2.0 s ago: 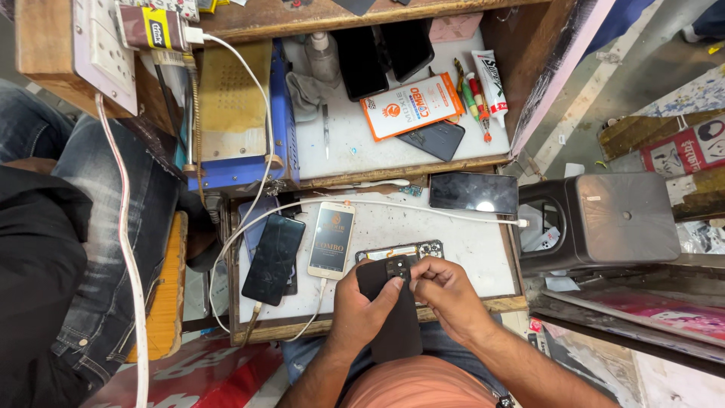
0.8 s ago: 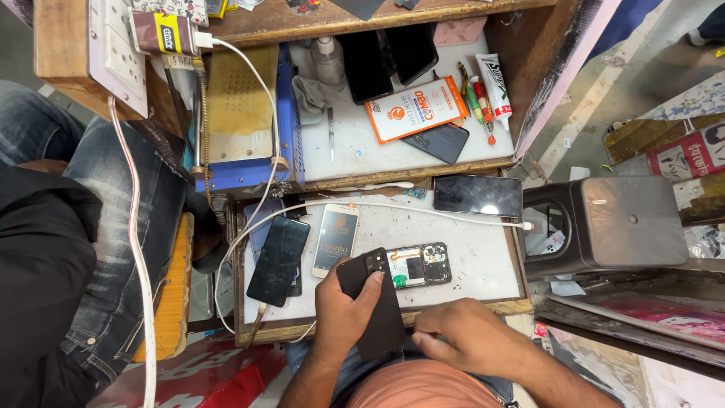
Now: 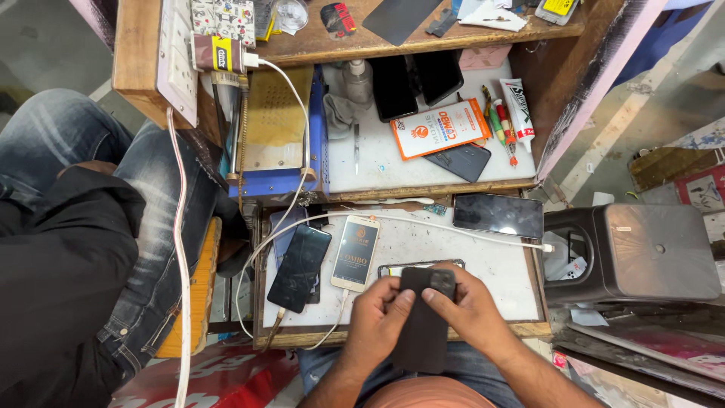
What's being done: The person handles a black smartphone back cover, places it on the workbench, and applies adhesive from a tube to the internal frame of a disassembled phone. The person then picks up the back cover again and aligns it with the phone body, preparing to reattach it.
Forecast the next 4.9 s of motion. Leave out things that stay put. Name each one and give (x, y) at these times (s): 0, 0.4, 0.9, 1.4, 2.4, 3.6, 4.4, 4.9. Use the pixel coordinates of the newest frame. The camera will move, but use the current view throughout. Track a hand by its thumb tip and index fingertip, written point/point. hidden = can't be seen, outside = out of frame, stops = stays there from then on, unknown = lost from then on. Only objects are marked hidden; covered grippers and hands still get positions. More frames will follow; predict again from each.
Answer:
black smartphone back cover: (424, 320) (434, 318) (430, 320) (427, 324) (428, 330) (444, 331) (463, 363) (460, 361)
left hand: (409, 293)/(415, 290) (410, 295)/(412, 299) (410, 291)/(415, 288) (408, 282)/(410, 286) (409, 285)/(414, 284) (411, 260)/(415, 256) (429, 308)/(421, 313) (432, 307)/(420, 312)
right hand: (431, 290)/(427, 281) (432, 287)/(429, 285) (431, 286)/(427, 286) (428, 290)/(423, 286) (429, 294)/(426, 292) (436, 294)/(430, 290) (439, 331)/(434, 330) (437, 329)/(434, 328)

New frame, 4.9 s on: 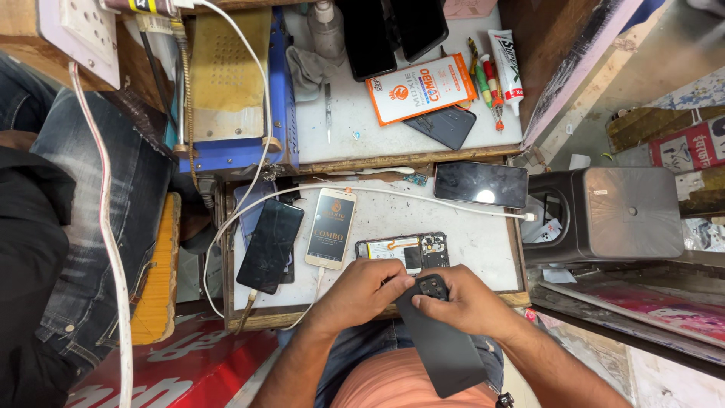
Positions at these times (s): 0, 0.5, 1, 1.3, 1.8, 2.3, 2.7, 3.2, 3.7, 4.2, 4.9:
black smartphone back cover: (439, 334) (445, 326) (445, 322) (445, 317) (449, 336) (449, 335) (439, 336) (401, 289) (381, 233) (371, 244) (371, 250)
left hand: (412, 282)/(400, 287) (405, 281)/(407, 281) (399, 281)/(409, 271) (399, 276)/(398, 267) (410, 294)/(410, 301) (410, 294)/(406, 297) (412, 270)/(401, 287) (402, 285)/(393, 247) (384, 266)/(389, 244) (407, 263)/(410, 260) (407, 266)/(410, 262)
right hand: (417, 303)/(414, 302) (423, 296)/(420, 294) (427, 289)/(424, 287) (426, 290)/(423, 287) (424, 313)/(431, 312) (420, 312)/(425, 312) (414, 309)/(415, 307) (423, 263)/(413, 255) (438, 242)/(431, 240) (435, 250)/(425, 247) (432, 261)/(424, 254)

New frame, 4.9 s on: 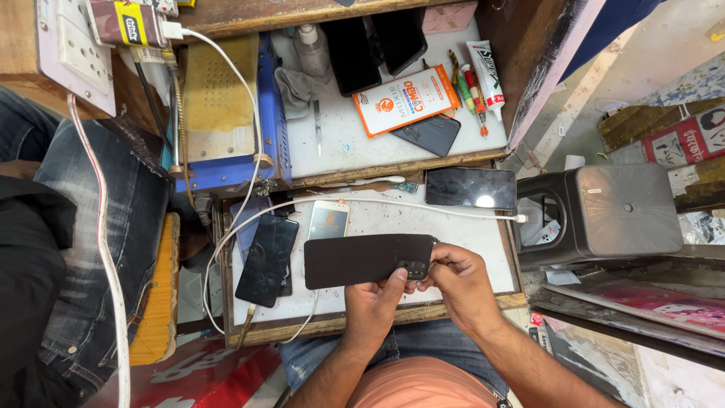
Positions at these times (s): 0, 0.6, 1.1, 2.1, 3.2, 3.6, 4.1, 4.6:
black smartphone back cover: (368, 260) (368, 261) (364, 260) (355, 256) (352, 259) (365, 280) (350, 255) (373, 254)
left hand: (404, 273)/(407, 269) (404, 273)/(409, 268) (403, 271)/(409, 269) (395, 267)/(401, 265) (392, 271)/(396, 268) (396, 279)/(395, 269) (386, 270)/(393, 271) (385, 270)/(392, 270)
right hand: (429, 268)/(421, 261) (429, 262)/(421, 258) (426, 264)/(418, 258) (422, 276)/(415, 271) (420, 276)/(413, 272) (420, 281)/(419, 283) (412, 283)/(406, 279) (422, 272)/(415, 271)

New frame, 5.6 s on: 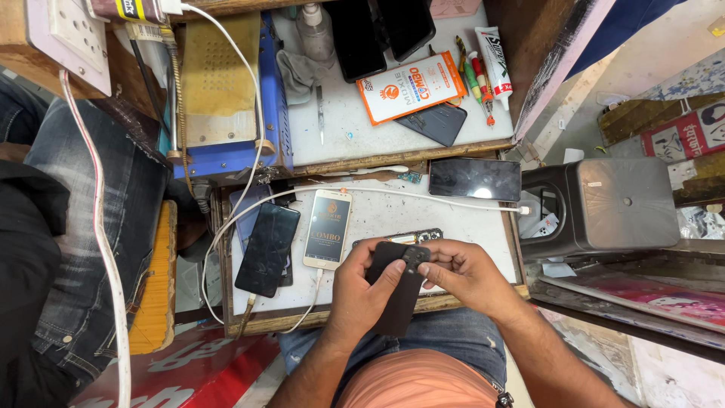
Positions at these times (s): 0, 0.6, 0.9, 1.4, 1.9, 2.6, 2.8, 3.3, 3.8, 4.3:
left hand: (402, 263)/(397, 246) (407, 272)/(389, 238) (407, 273)/(389, 238) (407, 273)/(399, 259) (406, 273)/(398, 261) (406, 274)/(399, 260) (407, 274)/(399, 259) stops

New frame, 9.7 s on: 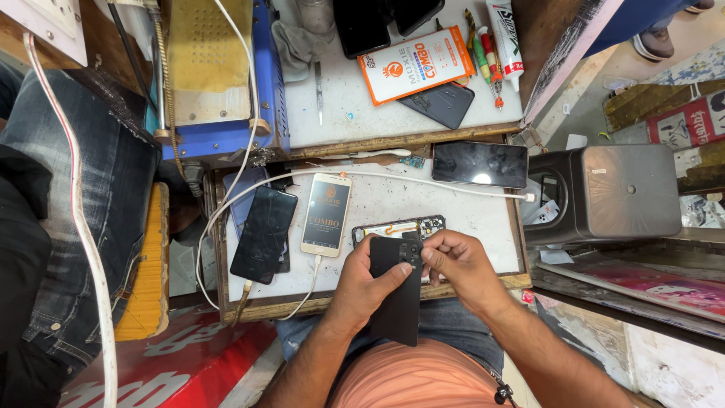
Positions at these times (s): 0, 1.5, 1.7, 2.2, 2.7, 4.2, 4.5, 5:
black smartphone back cover: (395, 290) (385, 277) (389, 281) (398, 292) (400, 296) (429, 316) (427, 317) (431, 311)
left hand: (407, 266)/(401, 246) (398, 258)/(390, 242) (404, 265)/(394, 250) (416, 287)/(405, 262) (416, 288)/(403, 259) (401, 274)/(405, 279) (409, 277)/(404, 285) (395, 257)/(399, 261)
right hand: (425, 255)/(422, 257) (436, 285)/(426, 285) (436, 272)/(434, 260) (425, 264)/(424, 254) (422, 273)/(418, 259) (424, 283)/(417, 272) (421, 289)/(415, 275) (429, 275)/(421, 267)

